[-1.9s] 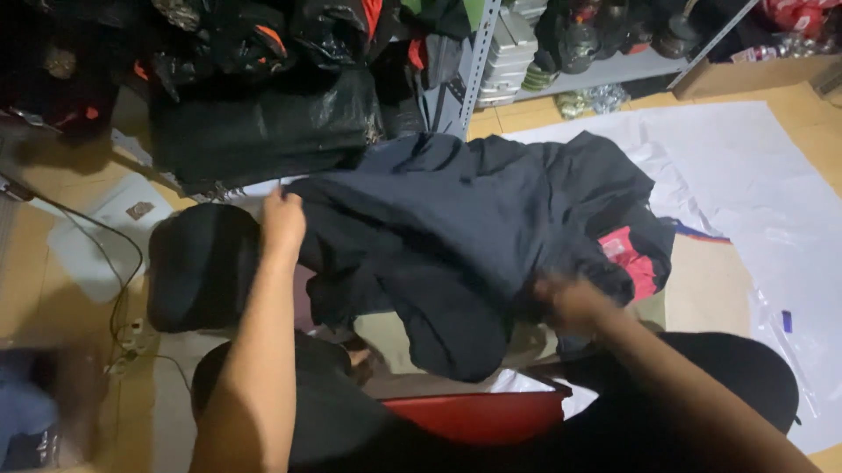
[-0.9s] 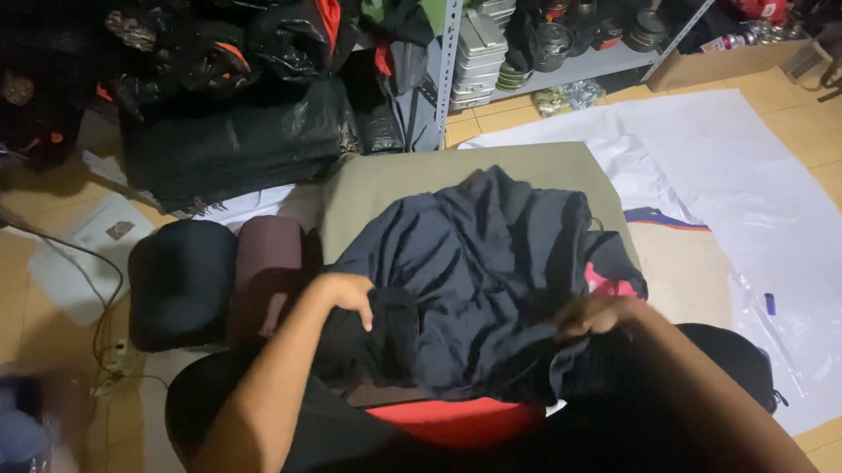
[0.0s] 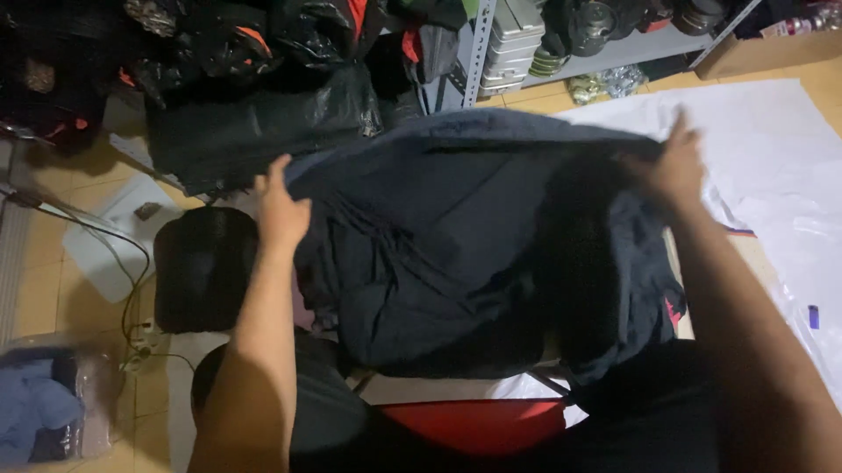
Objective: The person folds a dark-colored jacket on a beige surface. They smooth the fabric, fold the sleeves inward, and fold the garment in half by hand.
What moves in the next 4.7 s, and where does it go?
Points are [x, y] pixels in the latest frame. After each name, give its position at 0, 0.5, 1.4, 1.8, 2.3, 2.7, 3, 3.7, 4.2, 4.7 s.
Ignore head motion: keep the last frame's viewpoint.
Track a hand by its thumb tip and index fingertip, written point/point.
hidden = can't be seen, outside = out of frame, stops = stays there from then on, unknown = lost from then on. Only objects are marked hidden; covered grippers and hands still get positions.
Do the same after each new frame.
dark jacket with pink lining: [480, 243] [468, 255] [484, 220] [493, 198] [469, 242] [455, 247] [479, 222] [480, 223] [491, 215] [480, 241]
left hand: [307, 202]/[287, 159] [434, 315]/[438, 247] [439, 269]/[444, 234] [386, 216]/[394, 219] [391, 254]/[401, 214] [451, 292]/[460, 284] [366, 190]/[379, 189] [425, 282]/[438, 229] [253, 187]/[264, 177] [390, 274]/[394, 226]
right hand: [625, 163]/[684, 110] [575, 254]/[594, 228] [588, 247]/[601, 214] [643, 250]/[649, 222] [588, 251]/[611, 217] [530, 287]/[553, 253] [666, 198]/[669, 186] [520, 256]/[542, 233] [792, 189]/[787, 196] [571, 288]/[566, 249]

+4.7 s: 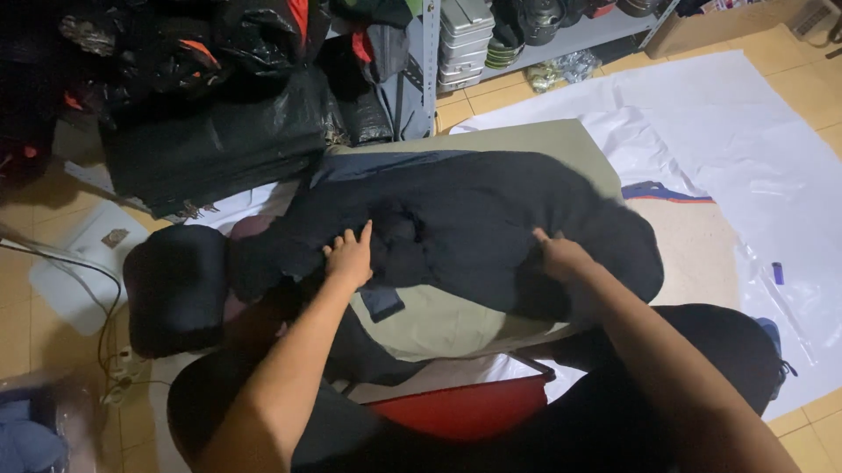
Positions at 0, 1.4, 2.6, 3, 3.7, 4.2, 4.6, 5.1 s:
dark jacket with pink lining: [454, 230] [476, 234] [481, 246] [471, 254] [472, 260] [468, 280] [471, 287] [443, 263]
left hand: [369, 271]/[368, 223] [456, 338]/[473, 333] [372, 270]/[372, 279] [329, 249]/[331, 243] [362, 281]/[336, 247] [368, 268]/[350, 253] [329, 219]/[288, 227] [354, 309]/[343, 295]
right hand: [546, 265]/[538, 229] [652, 212]/[657, 209] [588, 241]/[606, 243] [591, 239]/[587, 215] [588, 257]/[583, 192] [583, 261]/[602, 205] [644, 194]/[638, 184] [610, 282]/[603, 258]

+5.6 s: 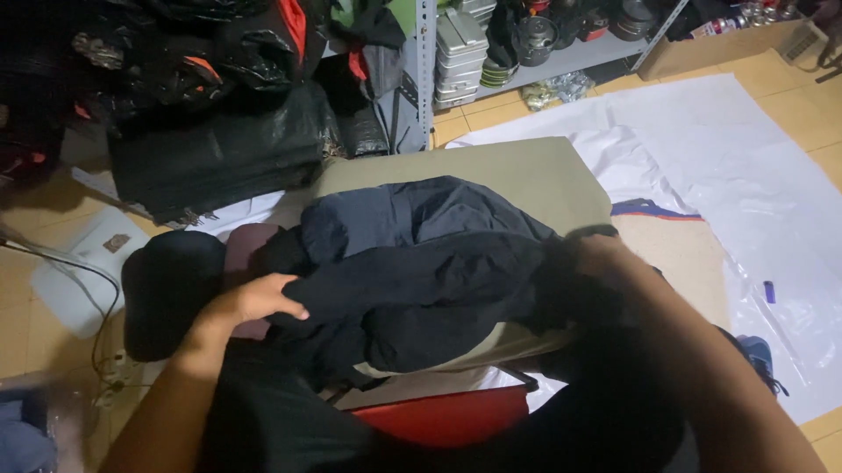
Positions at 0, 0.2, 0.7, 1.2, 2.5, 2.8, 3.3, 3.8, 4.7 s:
dark jacket with pink lining: [428, 276] [426, 273] [435, 281] [446, 102] [445, 248] [449, 257] [449, 260] [448, 274] [441, 277]
left hand: [309, 317]/[312, 290] [300, 327]/[293, 285] [314, 299]/[309, 291] [171, 86]/[159, 20] [331, 280]/[331, 256] [303, 338]/[303, 342] [309, 317]/[306, 309] [297, 349]/[297, 336] [314, 330]/[314, 310]
right hand: [577, 263]/[585, 268] [593, 272]/[598, 261] [565, 307]/[565, 297] [726, 146]/[731, 116] [591, 269]/[593, 275] [605, 287]/[609, 282] [582, 263]/[582, 263] [601, 304]/[609, 292] [629, 314]/[622, 308]

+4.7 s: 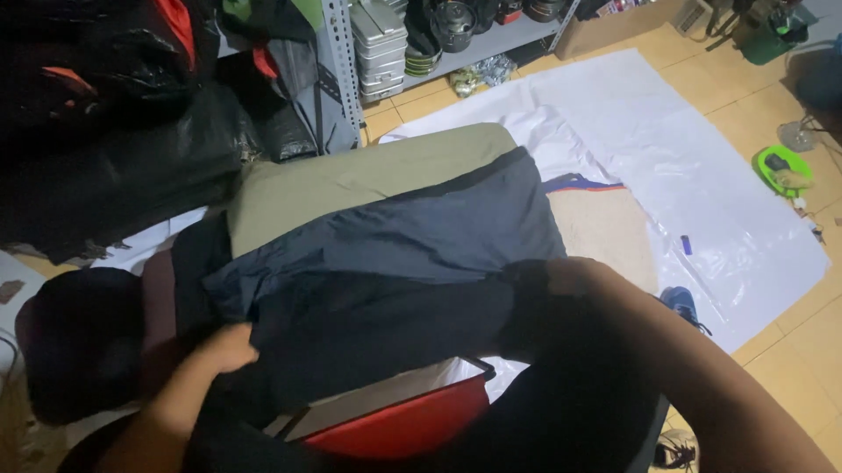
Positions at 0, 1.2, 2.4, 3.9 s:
dark jacket with pink lining: [388, 282] [376, 300] [375, 283] [417, 269]
left hand: [257, 360]/[256, 337] [140, 360]/[123, 336] [201, 298]/[196, 298] [218, 288]/[200, 264]
right hand: [570, 292]/[564, 286] [632, 253]/[624, 265] [547, 178]/[554, 174] [680, 136]/[682, 129]

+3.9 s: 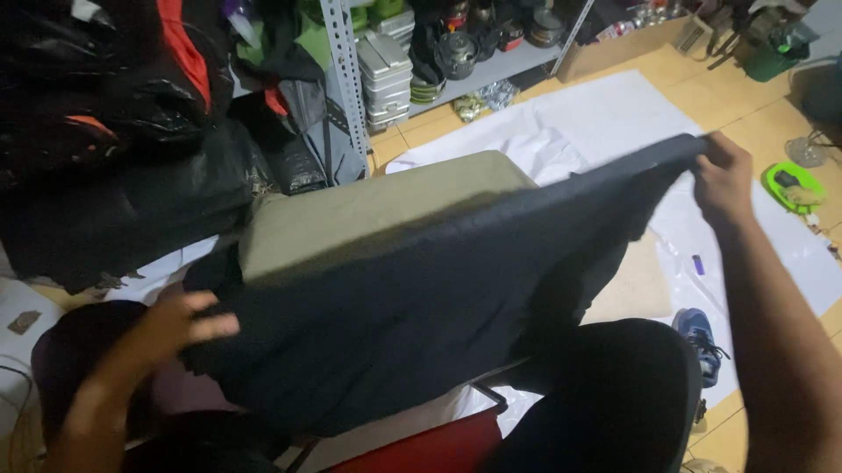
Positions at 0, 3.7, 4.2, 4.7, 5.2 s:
dark jacket with pink lining: [428, 302] [406, 240] [382, 163] [413, 250] [375, 258]
left hand: [230, 327]/[212, 301] [64, 196]/[68, 191] outside [223, 356]/[226, 333] [275, 348]/[276, 338]

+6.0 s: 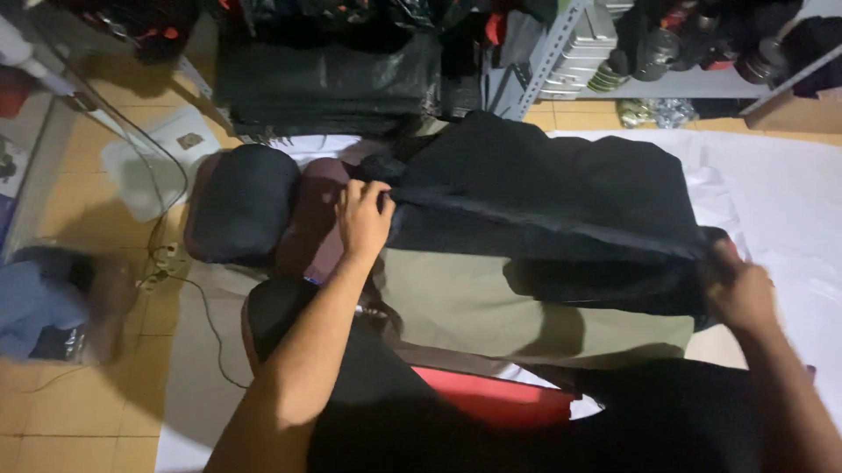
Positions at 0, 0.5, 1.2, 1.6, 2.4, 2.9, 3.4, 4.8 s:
dark jacket with pink lining: [539, 210] [548, 222] [550, 217] [551, 217] [549, 214] [557, 215] [578, 226] [583, 224]
left hand: [386, 200]/[388, 190] [429, 255]/[433, 236] [437, 258]/[435, 247] [447, 233]/[446, 219] [448, 223]/[449, 206] [471, 254]/[468, 238] [451, 239]/[445, 210] [373, 187]/[373, 180]
right hand: [705, 270]/[706, 260] [525, 256]/[536, 227] [491, 213]/[487, 210] [480, 218]/[486, 227] [455, 228]/[453, 223] [511, 251]/[504, 247] [742, 290]/[752, 277] [773, 291]/[771, 280]

